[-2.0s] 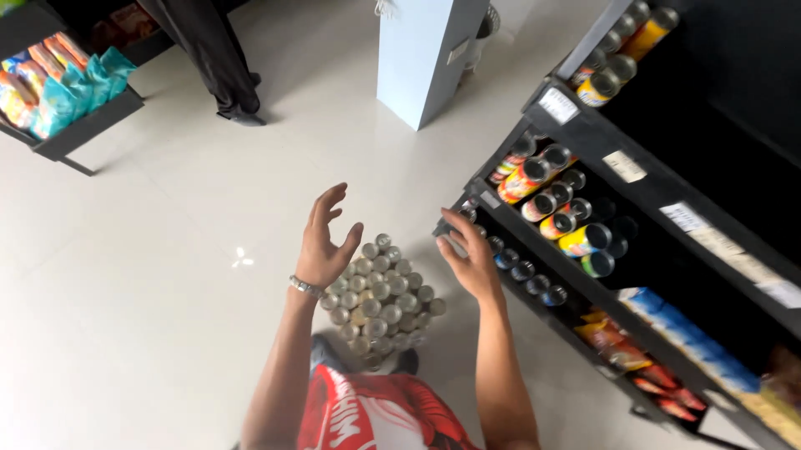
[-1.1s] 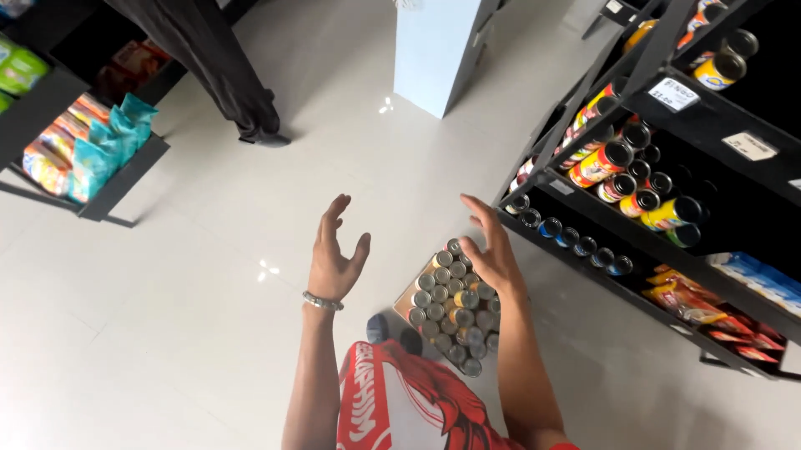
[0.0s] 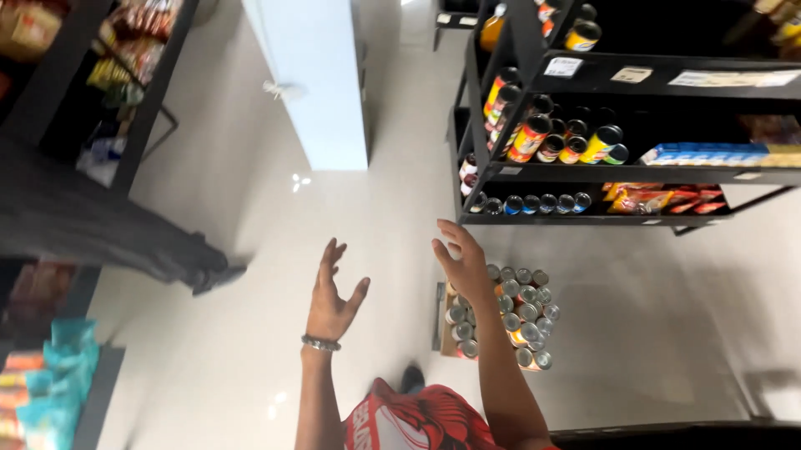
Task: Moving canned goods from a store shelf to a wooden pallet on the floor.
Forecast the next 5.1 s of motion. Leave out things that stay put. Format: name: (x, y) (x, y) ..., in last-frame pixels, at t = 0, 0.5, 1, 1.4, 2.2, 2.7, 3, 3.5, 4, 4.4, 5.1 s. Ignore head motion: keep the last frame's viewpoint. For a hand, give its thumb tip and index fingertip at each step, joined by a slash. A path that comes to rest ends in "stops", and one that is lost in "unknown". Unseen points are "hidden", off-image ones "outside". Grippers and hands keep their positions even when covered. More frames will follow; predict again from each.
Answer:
yellow-orange labeled can: outside outside outside outside outside outside outside outside outside outside (441, 41)
orange labeled can: outside outside outside outside outside outside outside outside outside outside (413, 96)
orange labeled can: (554, 8) (554, 8) (554, 8) (554, 8) hidden hidden hidden hidden hidden hidden (404, 71)
left hand: (367, 281)/(330, 239) (359, 168)/(344, 127) (402, 63)/(407, 25) (458, 5)/outside outside outside outside outside outside outside outside/(436, 19)
right hand: (434, 242)/(440, 222) (417, 144)/(427, 130) (466, 57)/(476, 48) outside outside outside outside outside outside outside (422, 88)/(415, 102)

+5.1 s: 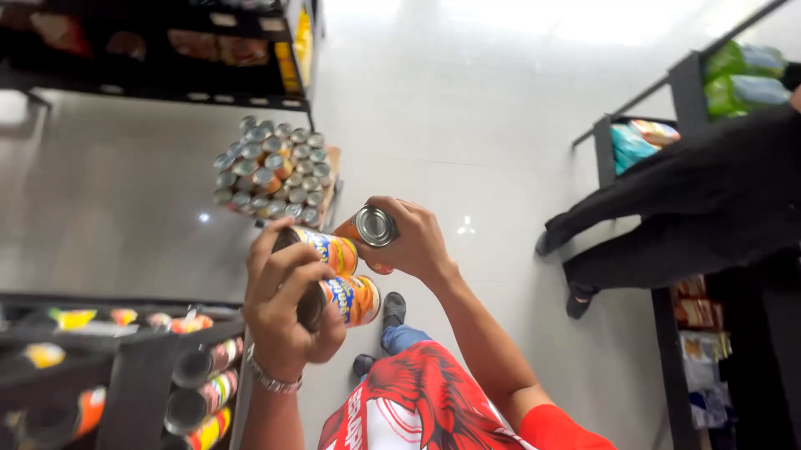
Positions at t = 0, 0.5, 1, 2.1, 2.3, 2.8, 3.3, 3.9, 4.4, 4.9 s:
yellow-orange labeled can: (320, 250) (322, 142) hidden (287, 164) (280, 164) (280, 164) (280, 164) (280, 164) hidden hidden
orange can with blue lettering: (340, 301) (338, 155) (274, 138) (290, 147) (283, 148) (266, 174) (268, 179) (261, 173) hidden hidden
orange labeled can: (368, 229) (377, 122) (292, 116) (277, 145) (277, 145) (277, 145) (277, 145) (277, 145) hidden hidden
orange labeled can: (379, 262) (388, 142) (311, 117) (302, 133) (290, 130) (272, 128) (282, 133) (278, 140) hidden hidden
left hand: (337, 297)/(326, 268) (341, 156)/(330, 150) (283, 141)/(275, 144) (303, 150)/(296, 155) (297, 155)/(290, 159) (272, 176)/(267, 185) (272, 186)/(267, 195) (317, 180)/(310, 194) (384, 174)/(372, 191) (504, 280)/(503, 317)
right hand: (352, 243)/(368, 202) (369, 130)/(384, 106) (301, 129)/(289, 108) (304, 140)/(292, 122) (291, 129)/(280, 117) (284, 135)/(271, 130) (287, 130)/(287, 134) (321, 117)/(310, 119) (310, 126)/(296, 140) (423, 255)/(415, 279)

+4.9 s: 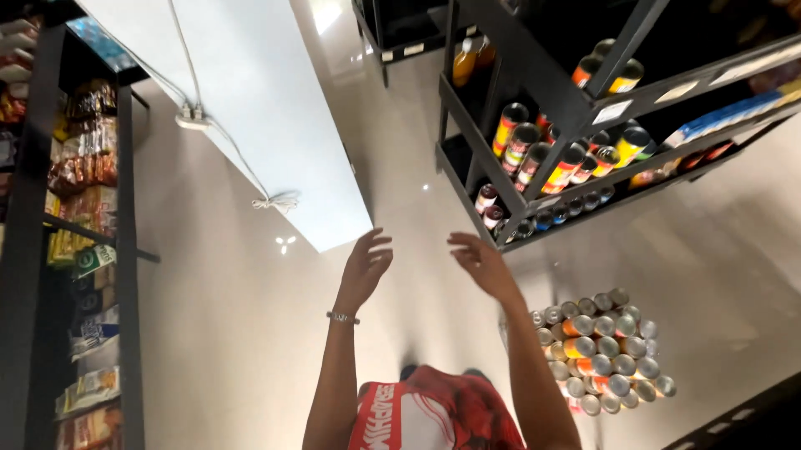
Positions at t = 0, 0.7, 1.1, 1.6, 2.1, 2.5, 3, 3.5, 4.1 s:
orange labeled can: (586, 71) (586, 71) (586, 71) (586, 71) (586, 71) (586, 71) (602, 61) hidden hidden
yellow-orange labeled can: (605, 51) (605, 51) (605, 51) (605, 51) (605, 51) (604, 51) (603, 50) (601, 49) outside
yellow labeled can: (626, 76) (626, 76) (626, 76) (626, 76) (626, 76) (626, 76) (637, 71) (635, 69) outside
left hand: (390, 259)/(380, 233) (507, 161)/(503, 114) (526, 109)/(531, 84) (528, 40)/(546, 17) (599, 6)/outside (647, 51)/(675, 50) (632, 69)/(641, 84) (642, 59)/(651, 73) outside
right hand: (457, 259)/(453, 240) (586, 155)/(589, 142) (607, 120)/(624, 105) (581, 100)/(636, 97) (592, 69)/(613, 48) (586, 28)/(598, 14) (585, 36)/(607, 21) (589, 30)/(616, 21) outside

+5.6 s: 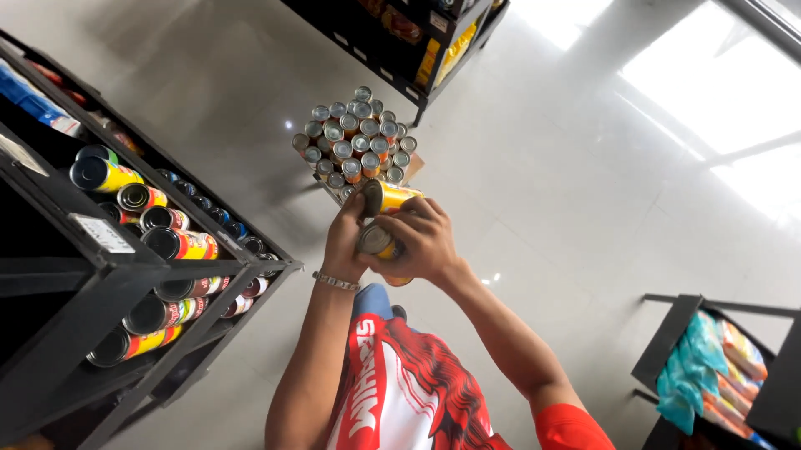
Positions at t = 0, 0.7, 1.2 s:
orange labeled can: (397, 274) (397, 98) (360, 65)
yellow-orange labeled can: (382, 243) (374, 76) (321, 68)
yellow labeled can: (390, 199) (329, 86) (299, 103)
left hand: (359, 196)/(377, 182) (305, 98)/(308, 89) (286, 106)/(287, 103)
right hand: (366, 254)/(378, 219) (384, 47)/(378, 44) (322, 69)/(307, 51)

